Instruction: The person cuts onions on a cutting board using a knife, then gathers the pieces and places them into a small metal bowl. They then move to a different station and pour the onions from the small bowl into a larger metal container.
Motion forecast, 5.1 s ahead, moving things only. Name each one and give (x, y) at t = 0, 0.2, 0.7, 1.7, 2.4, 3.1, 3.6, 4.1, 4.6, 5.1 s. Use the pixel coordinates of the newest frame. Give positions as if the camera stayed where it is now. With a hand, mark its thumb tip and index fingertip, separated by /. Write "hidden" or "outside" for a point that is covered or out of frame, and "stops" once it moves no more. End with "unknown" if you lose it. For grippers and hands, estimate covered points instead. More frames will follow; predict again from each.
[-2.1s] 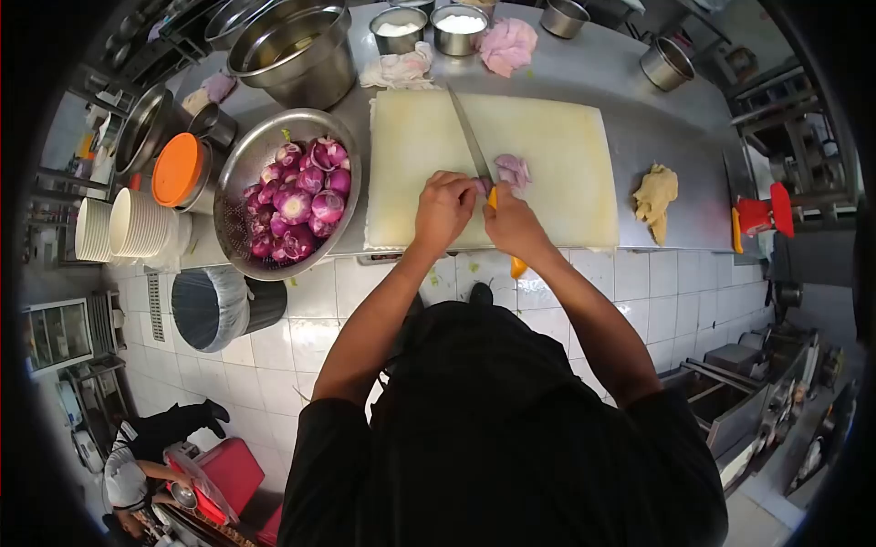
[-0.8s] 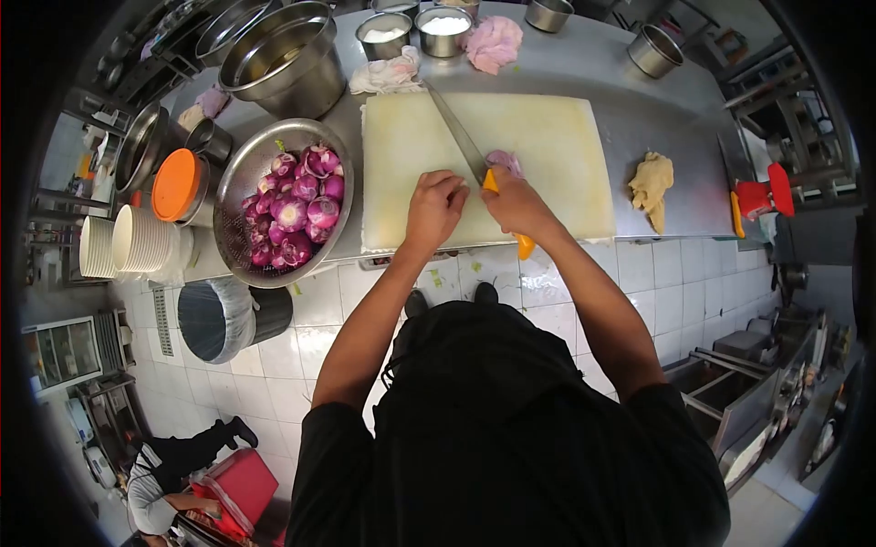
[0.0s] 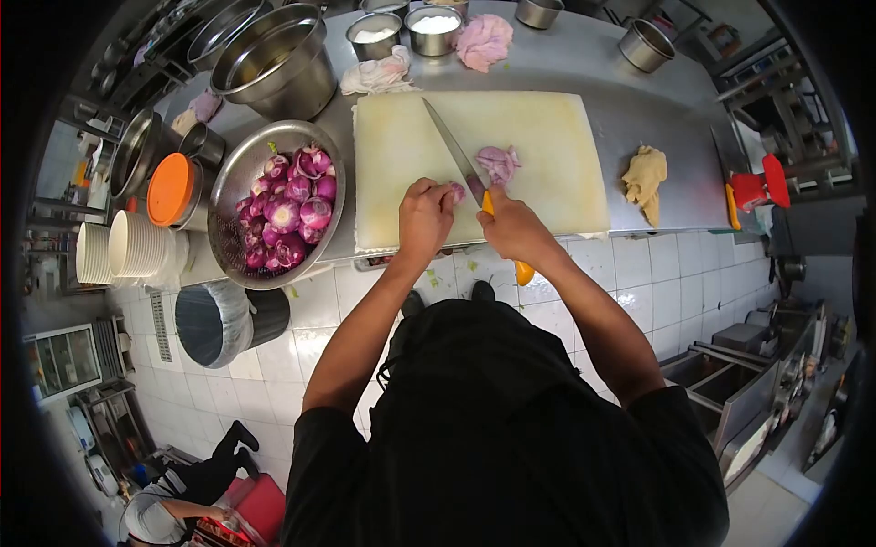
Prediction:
chef's knife with orange handle: (478, 189) (467, 185) (464, 188) (459, 187) (472, 180) (476, 189) (478, 188) (465, 191) (470, 176) (468, 173)
curved red onion layer: hidden hidden hidden hidden hidden hidden hidden (320, 164) (242, 168) (150, 282)
left hand: (449, 194)/(449, 189) (448, 196)/(450, 191) (448, 196)/(447, 194) (445, 197)/(445, 193) (434, 192)/(433, 186) (322, 239)/(312, 220) (297, 173)/(302, 141) (315, 168)/(311, 157) (251, 176)/(236, 176) (149, 290)/(145, 286)
right hand: (480, 214)/(492, 199) (472, 215)/(483, 201) (470, 216)/(481, 202) (464, 215)/(473, 196) (477, 205)/(486, 190) (479, 217)/(487, 203) (479, 214)/(491, 200) (462, 218)/(471, 210) (466, 200)/(471, 198) (465, 198)/(470, 199)

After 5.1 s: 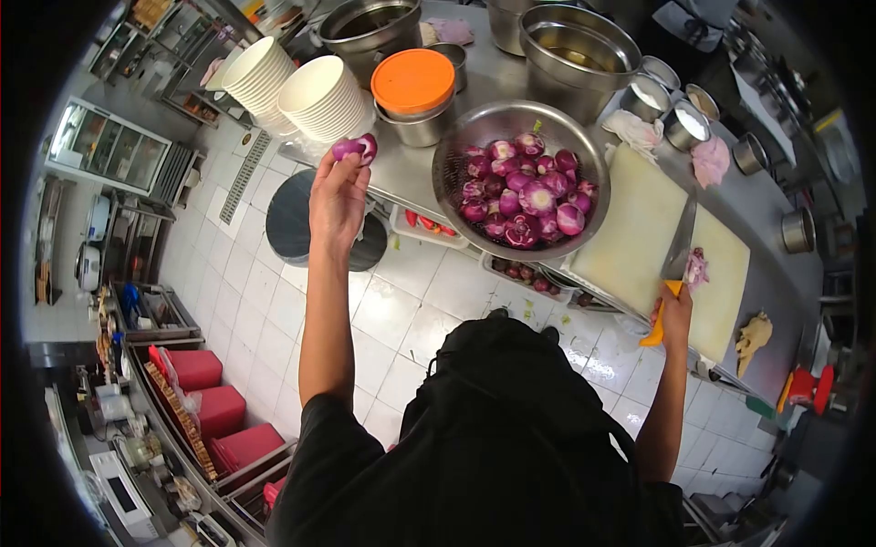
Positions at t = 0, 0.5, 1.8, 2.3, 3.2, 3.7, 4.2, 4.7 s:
chef's knife with orange handle: (675, 267) (676, 269) (670, 281) (656, 270) (683, 282) (671, 240) stops
curved red onion layer: (355, 149) (230, 192) (652, 260) (652, 260) (656, 251) (537, 256) (498, 266) (519, 228)
left hand: (349, 155)/(344, 148) (234, 190)/(230, 188) (643, 269)/(646, 257) (644, 267)/(646, 258) (662, 254)/(661, 248) (527, 233)/(540, 235) (490, 243)/(509, 244) (506, 192)/(526, 204)
right hand: (664, 284)/(665, 287) (664, 284)/(666, 289) (668, 309)/(675, 298) (655, 295)/(662, 289) (678, 306)/(682, 295) (655, 250)/(663, 229) (570, 181)/(559, 169) (544, 208)/(547, 197)

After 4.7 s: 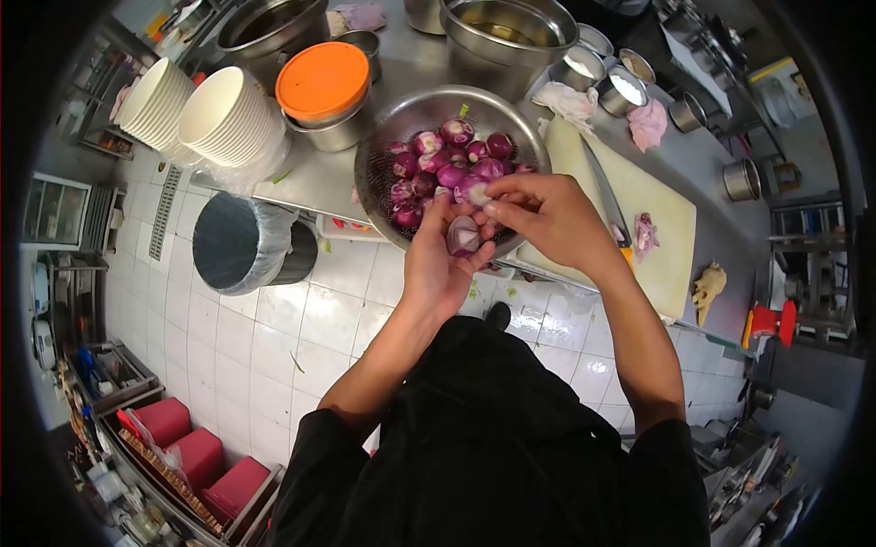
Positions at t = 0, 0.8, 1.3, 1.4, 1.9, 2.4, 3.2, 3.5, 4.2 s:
chef's knife with orange handle: (616, 222) (623, 221) (627, 221) (628, 227) (627, 230) (626, 229) (618, 237) (611, 233) (640, 229)
dark red onion with loose skin: hidden (542, 152) (589, 226) (589, 226) (589, 226) (589, 226) (587, 225) (586, 225) (594, 229)
left hand: (442, 199)/(467, 209) (451, 274)/(446, 257) (396, 152)/(409, 145) (392, 152)/(407, 144) (390, 141)/(394, 130) (392, 185)/(403, 165) (587, 237)/(584, 220) (590, 235)/(590, 219) (590, 236)/(611, 225)
right hand: (489, 214)/(491, 199) (550, 163)/(542, 149) (614, 252)/(616, 228) (628, 263)/(633, 238) (624, 267)/(638, 238) (622, 267)/(637, 238) (613, 253)/(617, 245) (606, 255)/(611, 250) (632, 249)/(635, 245)

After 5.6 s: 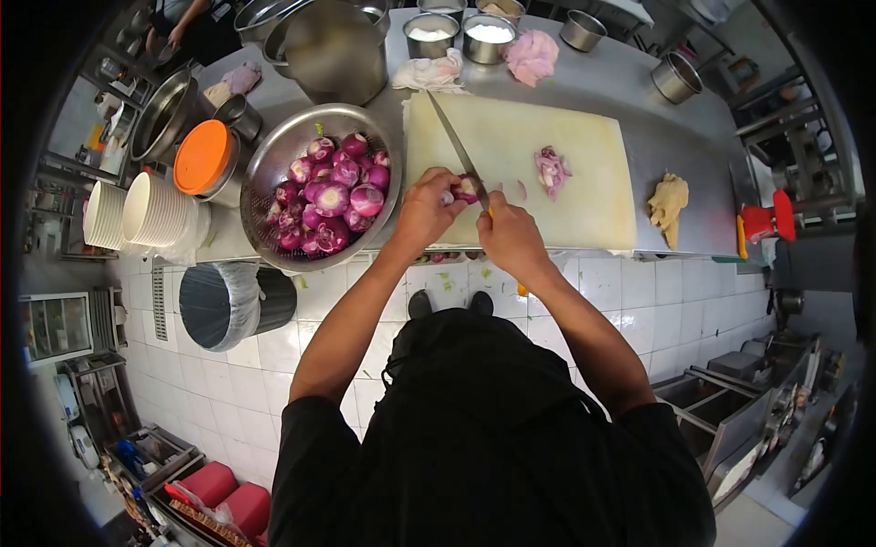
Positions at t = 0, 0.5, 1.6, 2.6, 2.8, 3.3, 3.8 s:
chef's knife with orange handle: (480, 191) (474, 184) (622, 205) (561, 243) (566, 239) (572, 237) (567, 232)
dark red onion with loose skin: (465, 189) (462, 190) hidden (441, 130) stops
small red onion scrap: hidden hidden hidden hidden hidden (396, 154) (491, 197)
left hand: (462, 205)/(457, 181) (461, 200)/(457, 180) (469, 130)/(455, 111) (394, 176)/(387, 149) (395, 182)/(393, 148) (398, 170)/(397, 143) (491, 210)/(498, 186)
right hand: (485, 216)/(492, 206) (477, 205)/(485, 203) (616, 218)/(619, 229) (564, 267)/(564, 273) (568, 258)/(569, 263) (573, 257)/(575, 260) (570, 254)/(574, 246)

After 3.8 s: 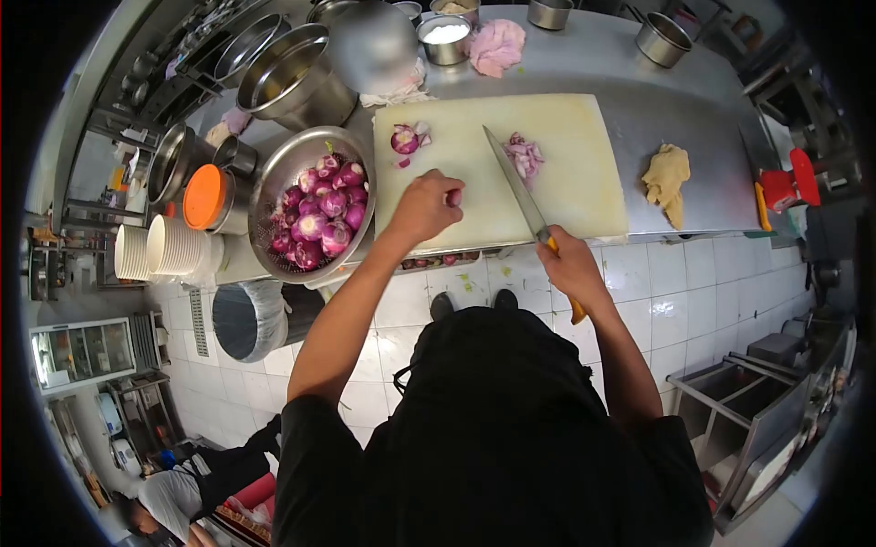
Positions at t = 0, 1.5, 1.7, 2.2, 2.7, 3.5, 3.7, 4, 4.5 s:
chef's knife with orange handle: (537, 223) (546, 247) (543, 257) (521, 271) (515, 263) (533, 248) (529, 249) (514, 247) (507, 258)
small red onion scrap: (452, 198) (461, 203) (463, 197) (458, 199) (456, 199) (428, 166) (422, 159) stops
left hand: (452, 211)/(458, 186) (460, 213)/(469, 194) (463, 207)/(468, 188) (461, 202)/(459, 194) (461, 201)/(458, 193) (443, 187)/(448, 168) (321, 201)/(321, 183) (273, 222)/(277, 212) (271, 217)/(272, 210)
right hand: (540, 246)/(549, 237) (554, 274)/(565, 278) (551, 284)/(562, 285) (531, 300)/(543, 297) (524, 288)/(534, 284) (536, 273)/(543, 277) (535, 275)/(542, 279) (520, 274)/(527, 281) (511, 286)/(517, 292)

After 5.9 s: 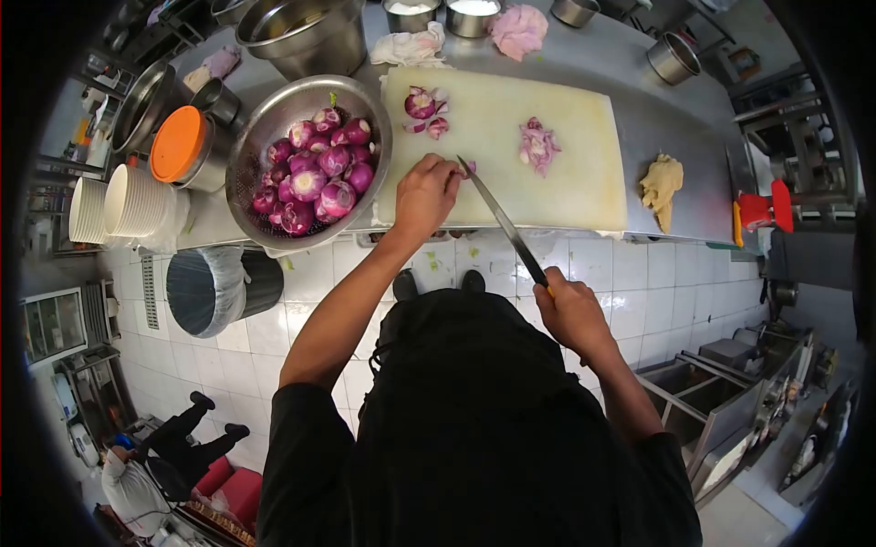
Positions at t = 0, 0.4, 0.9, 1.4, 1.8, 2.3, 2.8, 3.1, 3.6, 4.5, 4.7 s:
chef's knife with orange handle: (530, 260) (527, 257) (530, 245) (559, 243) (555, 227) (522, 218) (510, 223) (506, 220) (503, 211) (547, 215) (555, 229)
small red onion scrap: (464, 170) (465, 170) (464, 170) (441, 124) (446, 130) stops
whole peeled red onion: hidden hidden hidden hidden hidden hidden hidden (256, 172) (267, 164) (497, 175) (502, 176)
left hand: (456, 179)/(457, 173) (457, 177)/(456, 170) (454, 175)/(451, 163) (455, 139)/(458, 126) (451, 229)/(450, 215) (320, 233)/(312, 189) (282, 171)/(288, 131) (252, 172)/(255, 133) (257, 183)/(273, 155) (498, 195)/(498, 153) (502, 193)/(496, 161)
right hand: (540, 290)/(550, 286) (540, 290)/(550, 289) (540, 276)/(547, 274) (562, 267)/(569, 273) (558, 248)/(561, 252) (523, 241)/(529, 239) (508, 247)/(516, 250) (503, 242)/(509, 245) (497, 229)/(506, 225) (549, 243)/(556, 232) (561, 262)/(568, 250)

